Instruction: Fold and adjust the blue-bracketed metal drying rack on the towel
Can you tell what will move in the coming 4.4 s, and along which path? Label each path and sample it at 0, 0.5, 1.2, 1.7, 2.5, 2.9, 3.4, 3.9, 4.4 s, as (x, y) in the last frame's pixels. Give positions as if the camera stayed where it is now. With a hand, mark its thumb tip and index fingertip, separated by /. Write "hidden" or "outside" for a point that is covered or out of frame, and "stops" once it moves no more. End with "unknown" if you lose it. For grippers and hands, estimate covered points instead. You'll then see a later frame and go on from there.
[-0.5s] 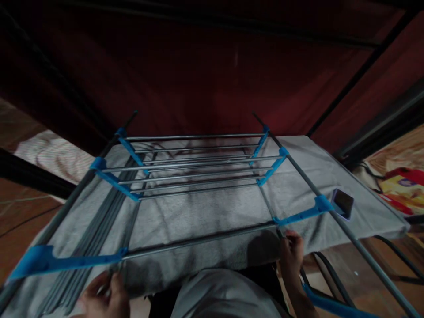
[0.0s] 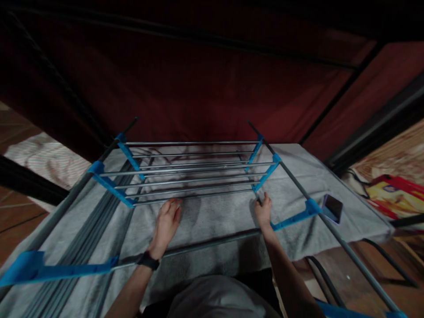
left hand: (180, 209)/(183, 202) (189, 199)/(191, 197) stops
right hand: (258, 202)/(263, 193) (256, 200)/(260, 188) (254, 194)/(257, 190) stops

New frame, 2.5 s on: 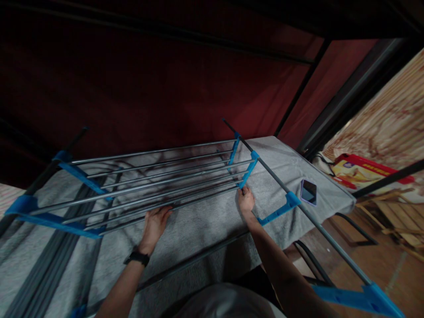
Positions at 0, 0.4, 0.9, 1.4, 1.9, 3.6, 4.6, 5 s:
metal drying rack with blue brackets: (185, 193) (186, 193) (186, 193) (187, 194) (186, 194) (181, 201) stops
left hand: (170, 212)/(173, 209) (171, 212)/(173, 209) (171, 211)/(173, 209) (171, 211)/(173, 209) (171, 211)/(173, 209) (103, 234)/(106, 238) (105, 234)/(104, 238) (103, 234)/(92, 230)

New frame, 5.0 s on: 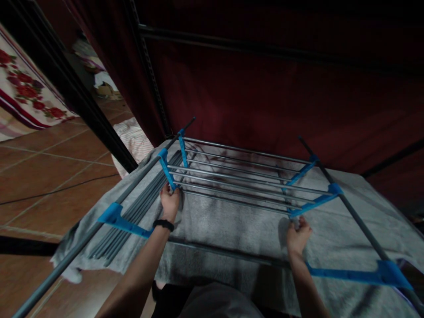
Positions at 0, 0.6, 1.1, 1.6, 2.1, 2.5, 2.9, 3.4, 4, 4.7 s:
left hand: (177, 189)/(173, 183) (171, 166)/(169, 161) (169, 161)/(170, 158) stops
right hand: (291, 223)/(296, 218) (262, 188)/(260, 178) (262, 184)/(259, 178) (262, 184)/(259, 179) (262, 184)/(258, 178) (262, 184)/(259, 179) (261, 185)/(259, 178) (260, 185)/(258, 180) stops

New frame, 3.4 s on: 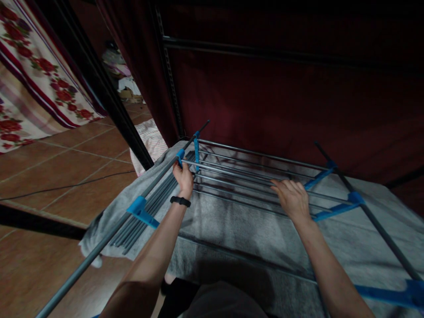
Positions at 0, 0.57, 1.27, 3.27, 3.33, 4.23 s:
left hand: (184, 158)/(184, 156) (185, 158)/(185, 156) (185, 159)/(185, 155) (244, 178)/(250, 174) stops

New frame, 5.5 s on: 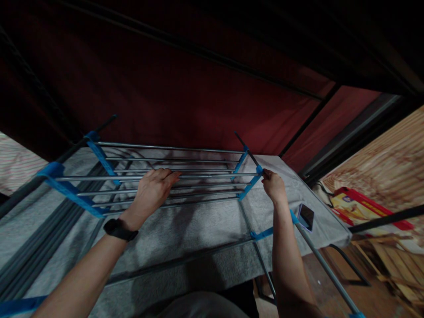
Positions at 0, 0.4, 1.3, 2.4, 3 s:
metal drying rack with blue brackets: (184, 195) (184, 195) (174, 200) stops
left hand: (176, 179)/(180, 175) (177, 180)/(180, 175) (114, 196)/(115, 194) (71, 181)/(74, 174) (63, 181)/(71, 175)
right hand: (266, 178)/(260, 171) (265, 178)/(260, 171) (259, 177)/(261, 174) (250, 179)/(248, 174) (251, 179)/(250, 174)

